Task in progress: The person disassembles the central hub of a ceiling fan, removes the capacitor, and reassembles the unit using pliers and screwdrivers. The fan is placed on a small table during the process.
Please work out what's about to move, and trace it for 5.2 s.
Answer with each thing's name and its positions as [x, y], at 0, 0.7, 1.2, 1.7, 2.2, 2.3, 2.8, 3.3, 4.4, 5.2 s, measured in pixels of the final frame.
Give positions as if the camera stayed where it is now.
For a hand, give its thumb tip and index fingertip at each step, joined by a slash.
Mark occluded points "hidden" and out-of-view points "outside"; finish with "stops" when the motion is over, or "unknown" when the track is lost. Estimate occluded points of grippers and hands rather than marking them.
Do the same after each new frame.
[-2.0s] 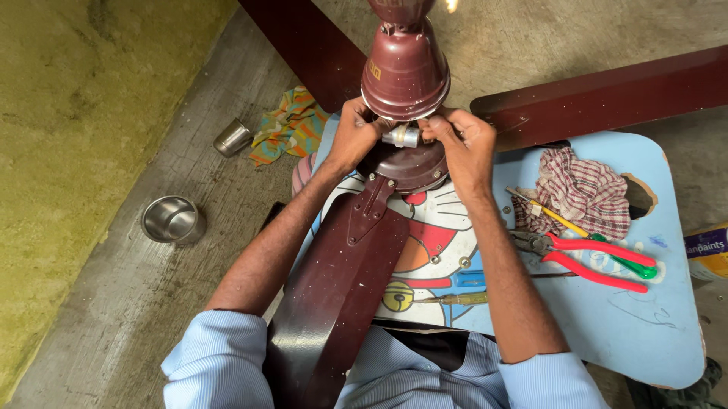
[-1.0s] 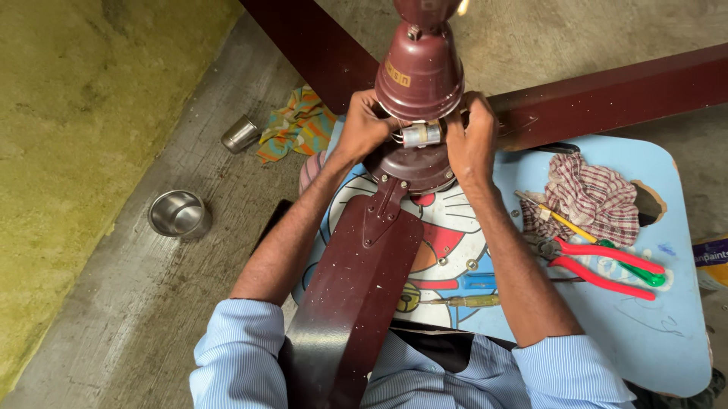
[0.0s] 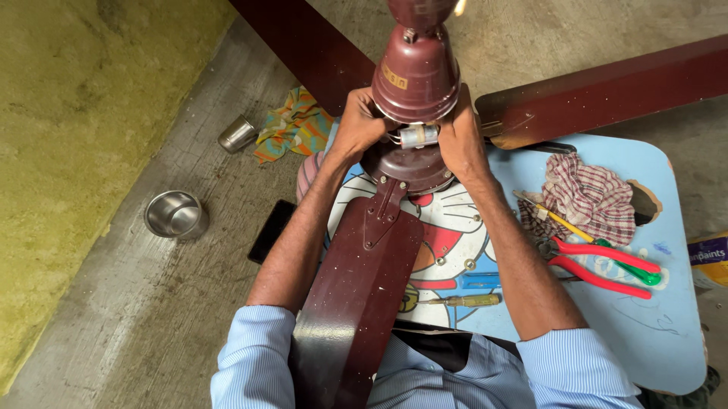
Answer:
red-handled pliers: [581, 259] [581, 259] [581, 259] [581, 259] [581, 259] [581, 259] [577, 262] [575, 256] [480, 142] [488, 142]
left hand: [404, 118]/[407, 105] [408, 116]/[417, 108] [405, 115]/[417, 102] [412, 98]/[424, 93] [406, 97]/[419, 93] [405, 103]/[416, 98] [406, 97]/[417, 90] [405, 105]/[408, 81] [406, 105]/[404, 76] [410, 109]/[413, 89]
right hand: [440, 113]/[440, 95] [447, 104]/[451, 111] [487, 170]/[486, 152] [585, 292]/[582, 235] [586, 290]/[598, 245] [596, 302]/[598, 246] [597, 297]/[606, 245] [594, 289]/[610, 247] [483, 131]/[470, 129] [491, 132]/[480, 140]

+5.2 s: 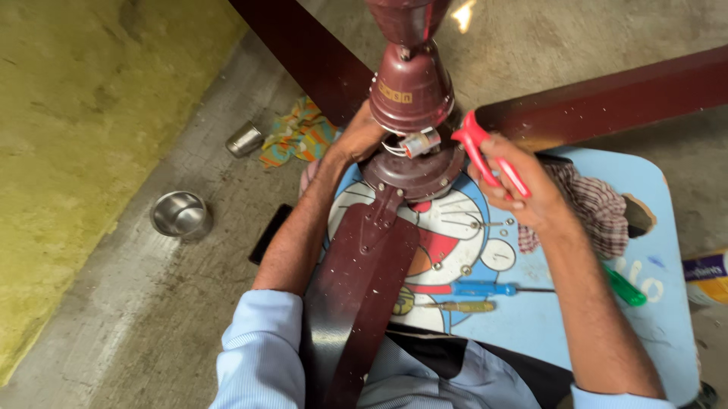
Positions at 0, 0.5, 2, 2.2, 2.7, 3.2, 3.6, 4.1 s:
red-handled pliers: [480, 148] [493, 133] [499, 209] [501, 225] [487, 226] stops
left hand: [408, 117]/[413, 98] [406, 113]/[409, 92] [405, 116]/[409, 94] [406, 119]/[405, 89] [405, 117]/[410, 91] [401, 115]/[410, 101] [402, 124]/[409, 116] [396, 124]/[399, 122]
right hand: [484, 139]/[474, 147] [494, 128]/[482, 139] [499, 242]/[497, 192] [508, 261]/[506, 215] [439, 117]/[435, 114] [432, 126]/[433, 121] [429, 138]/[428, 142] [419, 130]/[421, 129]

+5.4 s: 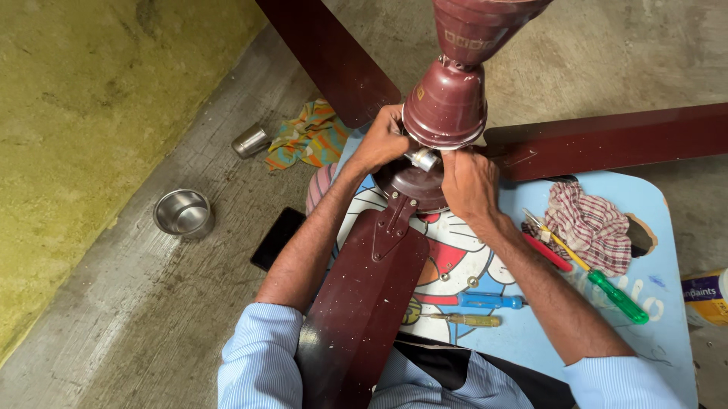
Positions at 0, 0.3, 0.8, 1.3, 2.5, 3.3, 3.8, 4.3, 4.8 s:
maroon ceiling fan with bell-shaped canopies: [445, 116] [444, 117] [444, 116] [435, 114] [428, 108] [430, 111] stops
green-handled screwdriver with yellow shaft: [593, 274] [593, 274] [593, 274] [593, 274] [593, 274] [593, 274] [593, 274] [596, 274] [546, 247]
left hand: [428, 141]/[436, 123] [425, 140]/[434, 121] [420, 136]/[424, 125] [420, 139]/[418, 112] [424, 149]/[423, 134] [425, 152]/[423, 117] [428, 150]/[420, 123] [422, 143]/[417, 105] [428, 148]/[429, 123]
right hand: [444, 147]/[450, 161] [446, 146]/[447, 167] [453, 127]/[450, 128] [438, 126]/[438, 121] outside [500, 259]/[503, 223] [565, 224]/[557, 207] [595, 284]/[608, 264] [558, 259]/[549, 241]

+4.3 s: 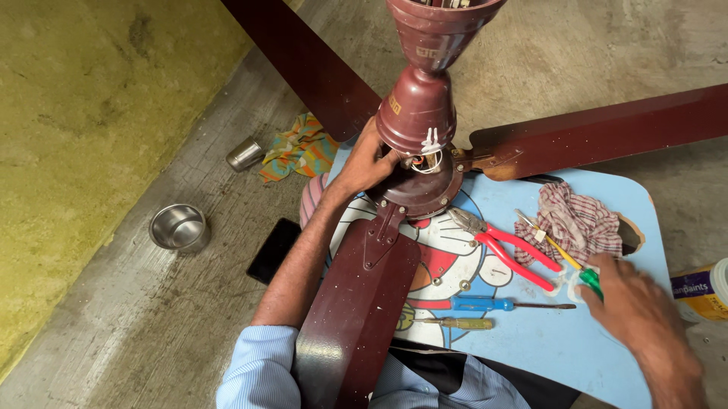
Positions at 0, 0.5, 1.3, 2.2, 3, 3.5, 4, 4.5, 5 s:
green-handled screwdriver with yellow shaft: [585, 273] [532, 247] [460, 234] [461, 232] [464, 227] [482, 222] [486, 218] [496, 214] [494, 217]
left hand: [409, 150]/[403, 114] [415, 155]/[415, 131] [415, 156]/[416, 134] [415, 155]/[416, 133] [415, 154]/[420, 139] [415, 156]/[422, 135] [385, 139]/[404, 129] [390, 144]/[407, 142] [392, 142]/[406, 135]
right hand: [585, 282]/[597, 262] [545, 259]/[536, 242] [476, 240]/[459, 227] [480, 236]/[458, 225] [479, 226]/[454, 207] [470, 230]/[487, 211] [483, 216]/[486, 212] [483, 219]/[502, 208] [475, 223]/[498, 210]

